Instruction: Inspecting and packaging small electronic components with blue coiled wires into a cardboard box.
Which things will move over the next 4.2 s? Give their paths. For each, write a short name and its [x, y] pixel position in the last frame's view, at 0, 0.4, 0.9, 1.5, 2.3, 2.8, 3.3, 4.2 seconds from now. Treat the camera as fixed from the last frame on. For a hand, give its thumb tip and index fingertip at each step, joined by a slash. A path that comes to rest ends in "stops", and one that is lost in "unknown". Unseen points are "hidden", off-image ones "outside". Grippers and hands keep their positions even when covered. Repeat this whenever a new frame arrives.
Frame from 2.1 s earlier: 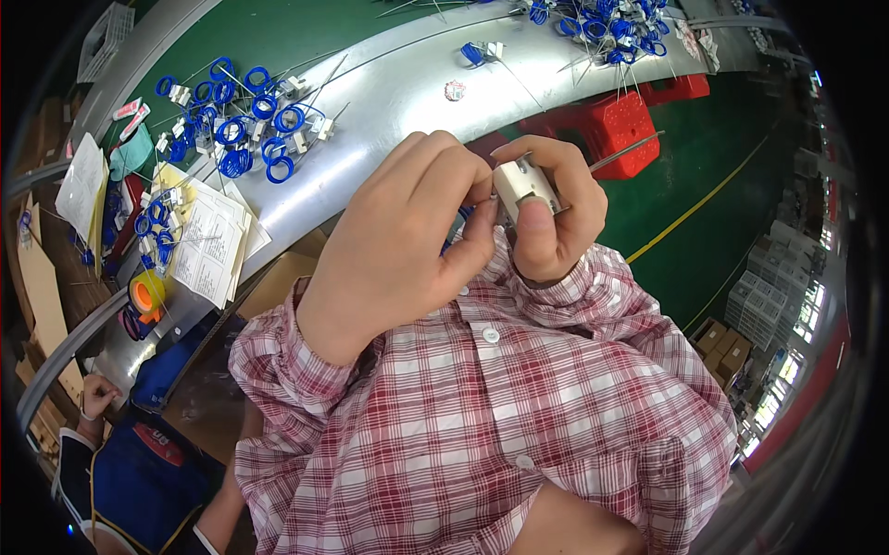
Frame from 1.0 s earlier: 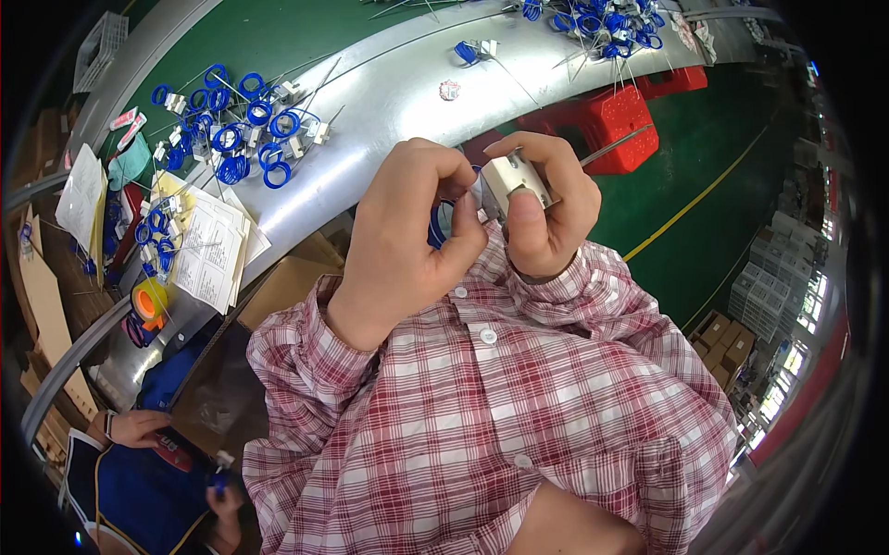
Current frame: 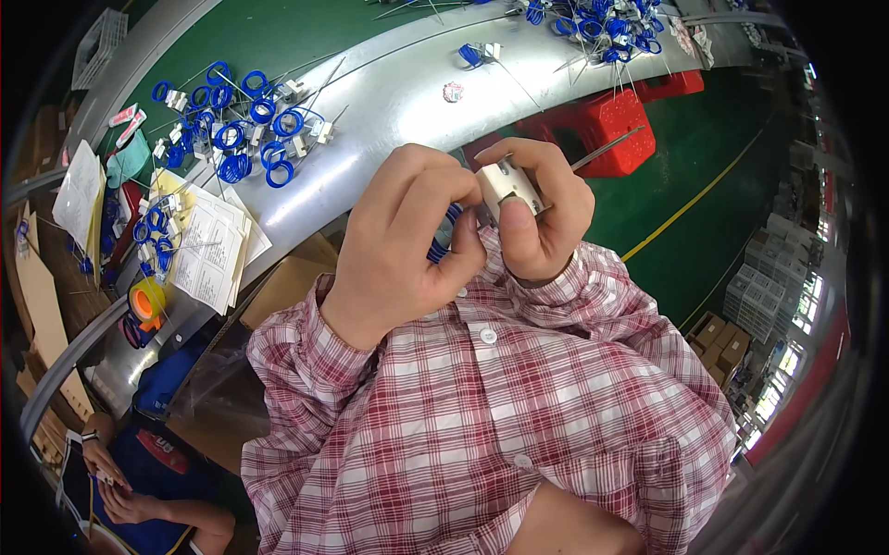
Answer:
thermostat with blue coiled wire: [501, 189] [511, 176] [588, 164] [559, 128] [295, 158] [309, 179] stops
small red-edged sticker label: [481, 180] [480, 168] [453, 93] [455, 93] hidden hidden hidden hidden
left hand: [462, 212]/[470, 187] [477, 183]/[473, 158] [445, 94]/[444, 88] [450, 116]/[456, 93] [308, 385]/[305, 392] [338, 356]/[339, 349] [312, 335]/[297, 332] [264, 477]/[267, 448]
right hand: [501, 199]/[493, 148] [527, 170]/[513, 139] [626, 154]/[605, 147] [584, 112]/[574, 111] [310, 132]/[303, 130] [322, 150]/[324, 115] [368, 156]/[363, 115] [307, 360]/[284, 369]

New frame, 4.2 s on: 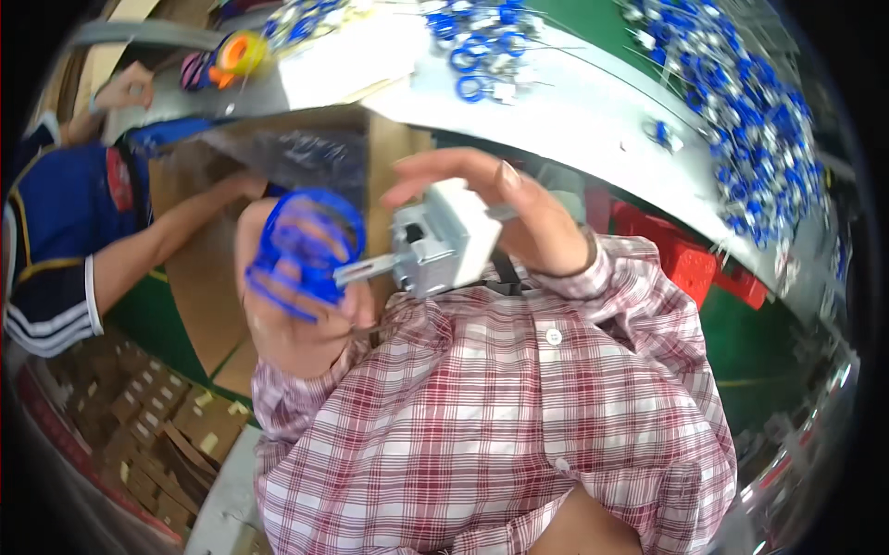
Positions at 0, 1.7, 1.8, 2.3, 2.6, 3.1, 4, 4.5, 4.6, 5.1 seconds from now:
thermostat with blue coiled wire: [410, 247] [695, 205] [696, 214] [695, 242] [696, 248] [694, 245] [682, 227] [685, 222] [685, 222] [691, 216]
small red-edged sticker label: hidden [685, 214] [684, 222] [684, 249] [685, 260] [685, 256] [671, 236] [673, 227] stops
left hand: [263, 253]/[298, 226] [655, 238]/[686, 173] [649, 244]/[683, 182] [645, 271]/[674, 226] [652, 271]/[687, 224] [658, 262]/[677, 222] [650, 247]/[671, 201] [656, 233]/[678, 188] [655, 226]/[676, 190] [665, 211]/[677, 191]
right hand: [503, 167]/[403, 171] [649, 179]/[760, 173] [652, 192]/[772, 198] [666, 231]/[761, 212] [663, 228]/[758, 221] [659, 223]/[757, 218] [645, 206]/[743, 189] [645, 200]/[741, 184] [644, 201]/[739, 184] [652, 203]/[760, 198]

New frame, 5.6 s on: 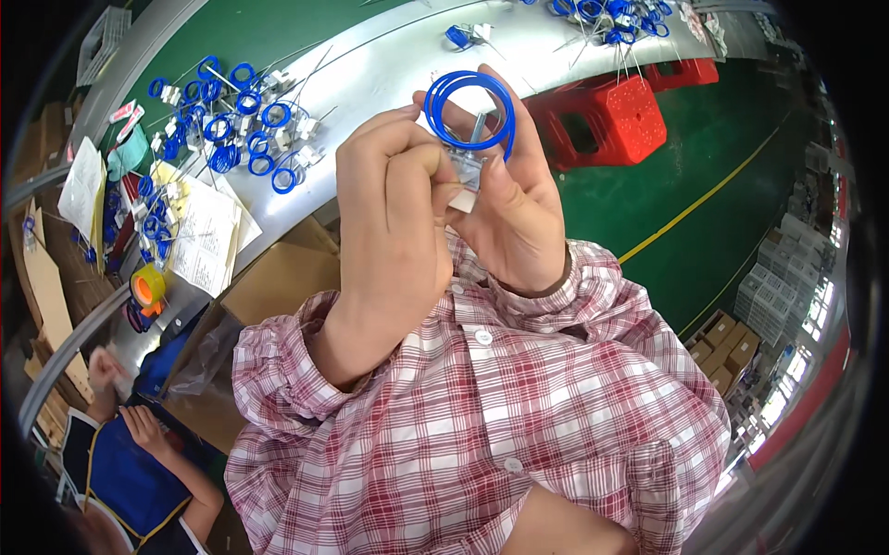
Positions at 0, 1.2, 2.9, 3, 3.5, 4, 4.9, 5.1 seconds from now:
thermostat with blue coiled wire: [465, 155] [606, 109] [322, 84] [321, 87] [321, 87] [321, 87] hidden hidden
thermostat with blue coiled wire: hidden hidden hidden hidden hidden [217, 415] [322, 333] [327, 338]
small red-edged sticker label: [461, 198] [437, 84] hidden hidden hidden hidden hidden hidden
small red-edged sticker label: hidden hidden hidden hidden hidden [220, 414] [351, 333] [352, 342]
left hand: [433, 186]/[443, 165] [439, 86]/[431, 80] [324, 325]/[320, 324] [359, 311]/[359, 303] [336, 293]/[331, 306] [246, 466]/[226, 461] [319, 342]/[314, 325] [325, 343]/[321, 321]
right hand: [497, 157]/[487, 74] [618, 106]/[617, 88] [335, 92]/[325, 50] [339, 92]/[327, 47] [357, 123]/[336, 80] [237, 334]/[231, 320] [455, 300]/[307, 177] [476, 405]/[311, 177]

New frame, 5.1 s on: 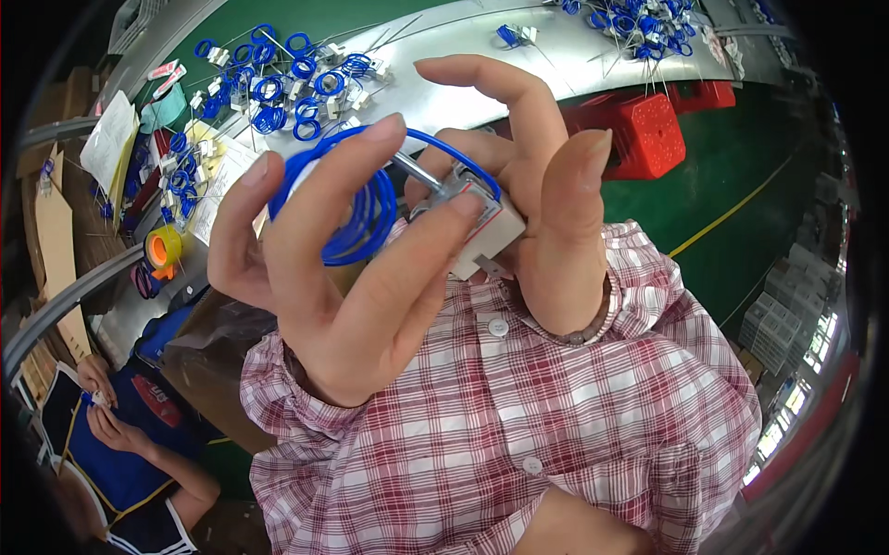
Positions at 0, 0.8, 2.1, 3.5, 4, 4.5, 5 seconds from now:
thermostat with blue coiled wire: [451, 208] [464, 197] [472, 139] [500, 132] [532, 108] [627, 81] [674, 91]
small red-edged sticker label: [481, 212] [474, 207] [492, 174] [494, 179] [523, 168] [532, 85] [485, 82]
left hand: [428, 234]/[433, 205] [431, 214]/[434, 197] [427, 224]/[439, 163] [472, 195]/[442, 147] [519, 170]/[496, 148] [513, 66]/[522, 61] [485, 80]/[479, 78]
right hand: [681, 161]/[440, 76] [668, 165]/[440, 83] [581, 201]/[529, 28] [467, 275]/[546, 28] [656, 160]/[559, 35] [686, 105]/[630, 62] [710, 120]/[680, 92]

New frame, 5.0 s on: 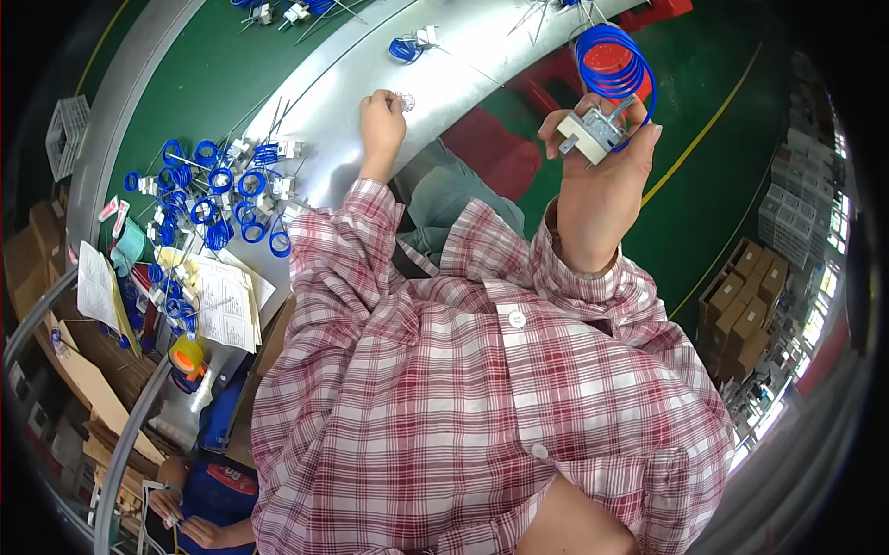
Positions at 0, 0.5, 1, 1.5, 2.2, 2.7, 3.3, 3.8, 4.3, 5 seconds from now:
thermostat with blue coiled wire: [597, 118] [555, 64] [338, 100] [253, 184] [250, 173] [263, 188] [263, 188] hidden hidden hidden
thermostat with blue coiled wire: hidden hidden hidden hidden hidden [369, 336] [281, 489] [334, 454] [343, 445] [352, 426]
small red-edged sticker label: hidden hidden hidden hidden hidden hidden hidden [329, 453] [348, 450] [343, 429]
left hand: [400, 100]/[394, 99] [401, 119]/[392, 100] [408, 152]/[388, 123] [303, 405]/[306, 394] [375, 329]/[365, 330] [374, 334]/[358, 330] [312, 499]/[299, 507] [331, 473]/[321, 478] [322, 433]/[318, 439] [329, 433]/[319, 426]
right hand: [663, 129]/[614, 93] [628, 74]/[569, 48] [341, 103]/[342, 84] [245, 174]/[244, 159] [263, 178]/[251, 147] [304, 171]/[267, 153] [304, 421]/[281, 404] [336, 456]/[290, 394] [323, 422]/[298, 423] [304, 382]/[339, 418]

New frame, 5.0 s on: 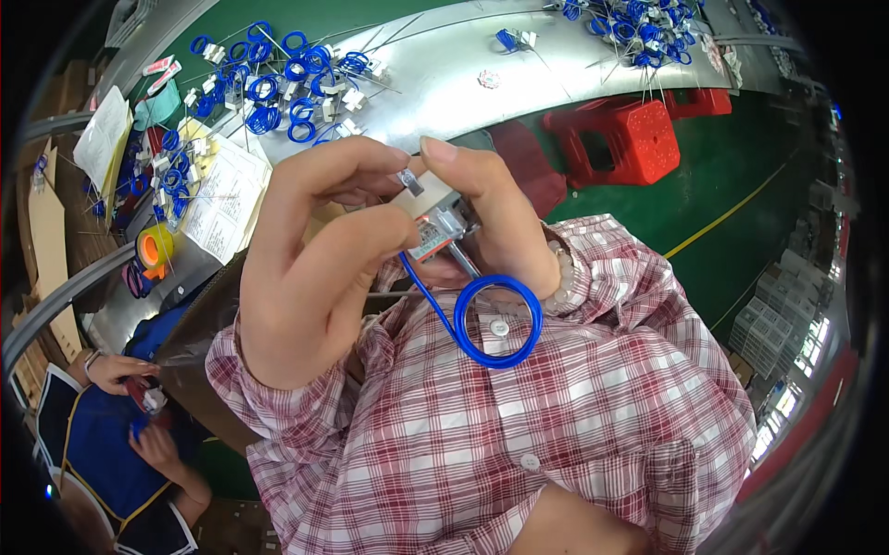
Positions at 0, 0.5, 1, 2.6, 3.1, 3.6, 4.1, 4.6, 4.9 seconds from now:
thermostat with blue coiled wire: [447, 233] [479, 222] [671, 159] [316, 101] [314, 95] hidden hidden hidden hidden
thermostat with blue coiled wire: hidden hidden hidden hidden [303, 326] [278, 337] [459, 155] [449, 217] [430, 224]
small red-edged sticker label: [428, 239] [447, 229] [473, 73] hidden hidden hidden hidden hidden hidden
left hand: [402, 240]/[399, 220] [423, 205]/[440, 182] [473, 70]/[466, 70] [319, 307]/[301, 308] [313, 322]/[295, 325] [296, 341]/[233, 329] [449, 184]/[448, 147] [431, 237]/[438, 210] [418, 244]/[415, 217]
right hand: [426, 143]/[423, 227] [455, 122]/[440, 205] [687, 126]/[653, 130] [293, 71]/[291, 71] [318, 89]/[307, 77] [275, 261]/[281, 298] [529, 117]/[451, 179] [474, 146]/[459, 244] [442, 157]/[441, 246]

